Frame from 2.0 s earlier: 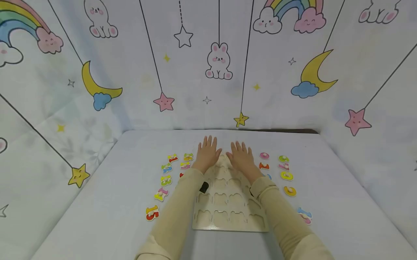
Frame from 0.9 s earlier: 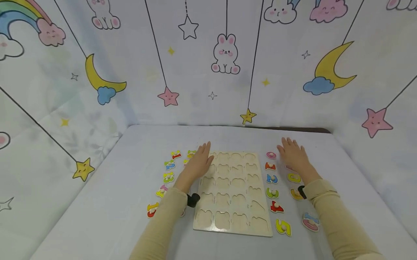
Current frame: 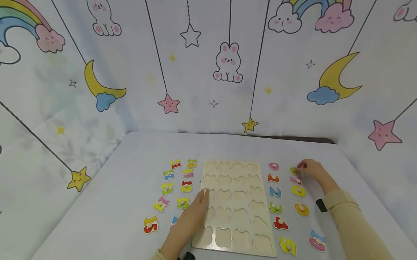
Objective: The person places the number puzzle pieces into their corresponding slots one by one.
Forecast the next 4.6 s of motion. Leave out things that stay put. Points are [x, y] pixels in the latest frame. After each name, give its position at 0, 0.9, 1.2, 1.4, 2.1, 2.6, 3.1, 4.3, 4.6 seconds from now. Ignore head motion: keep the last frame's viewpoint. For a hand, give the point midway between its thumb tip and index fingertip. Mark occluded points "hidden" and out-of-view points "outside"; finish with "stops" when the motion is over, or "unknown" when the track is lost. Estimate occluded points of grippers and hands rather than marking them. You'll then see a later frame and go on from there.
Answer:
green number 6 piece: [295, 171] [256, 162] [242, 159] [237, 163] stops
pink number 7 piece: [296, 180] [296, 180] [296, 180] [296, 180] [296, 180] [296, 180] [296, 180] [279, 169] [280, 170]
left hand: [208, 200] [203, 208] [203, 208] [204, 207] [204, 205] [204, 201] unknown

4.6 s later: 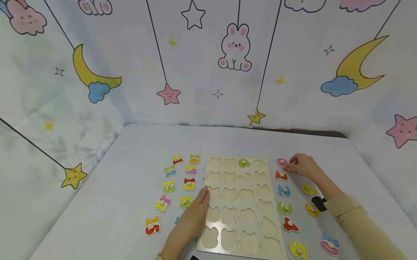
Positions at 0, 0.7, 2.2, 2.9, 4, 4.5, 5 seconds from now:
pink number 7 piece: [289, 168] hidden [245, 177] stops
yellow number 8 piece: [309, 190] [309, 190] [309, 190] hidden [245, 195] stops

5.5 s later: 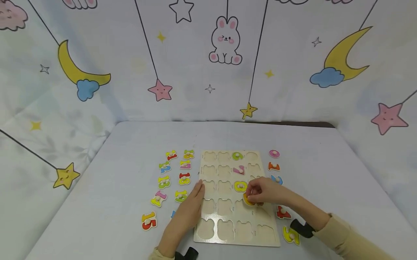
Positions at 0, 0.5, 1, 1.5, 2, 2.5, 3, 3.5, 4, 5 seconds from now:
orange number 9 piece: [249, 199] [241, 207] stops
blue and pink number 10 piece: [320, 228] [320, 228] [320, 228] [320, 228] [317, 225] [249, 223] [243, 231] stops
yellow number 5 piece: [291, 235] [291, 235] [291, 235] [291, 235] [291, 235] [291, 235] [291, 235] [291, 235] [289, 233] [263, 231]
right hand: [251, 200] [241, 207] [244, 204] [304, 206] [317, 227] [251, 227] [244, 235] [255, 224] [291, 239] [267, 238]

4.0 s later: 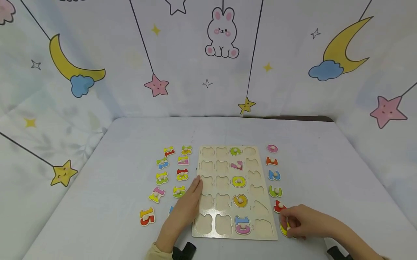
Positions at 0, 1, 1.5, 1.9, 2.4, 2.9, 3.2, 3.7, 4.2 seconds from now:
yellow number 5 piece: [285, 228] [261, 226] [261, 227] stops
green number 3 piece: [276, 191] [276, 191] [276, 191] [275, 191] [274, 190] [265, 194] [256, 191] stops
right hand: [288, 234] [264, 233] [262, 231] unknown

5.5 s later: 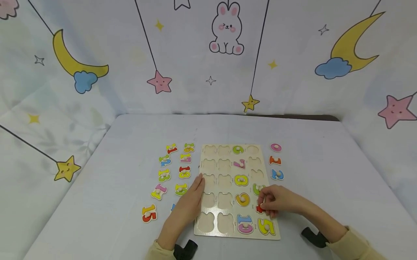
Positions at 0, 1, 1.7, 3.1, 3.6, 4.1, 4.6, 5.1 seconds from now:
blue number 2 piece: [278, 175] [276, 173] [256, 175] stops
red-orange number 1 piece: [275, 160] [275, 160] [275, 160] [268, 158] [252, 162] stops
right hand: [261, 208] [276, 173] [258, 175] [269, 159] [254, 161] [255, 160] [277, 144] [276, 148]

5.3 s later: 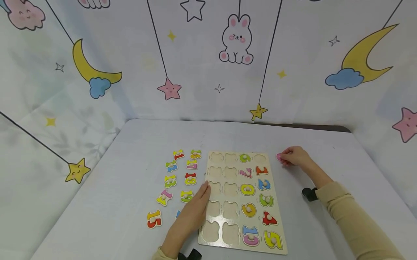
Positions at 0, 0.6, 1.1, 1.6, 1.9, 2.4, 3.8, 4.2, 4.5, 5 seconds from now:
pink number 0 piece: [281, 157] [259, 158] stops
blue and pink number 20 piece: [179, 214] [179, 214] [179, 214] [179, 214] [179, 214] [179, 214] [209, 225] [214, 229] [214, 230] [211, 230]
right hand: [282, 158] [261, 157] [260, 158] [265, 162] [272, 182] stops

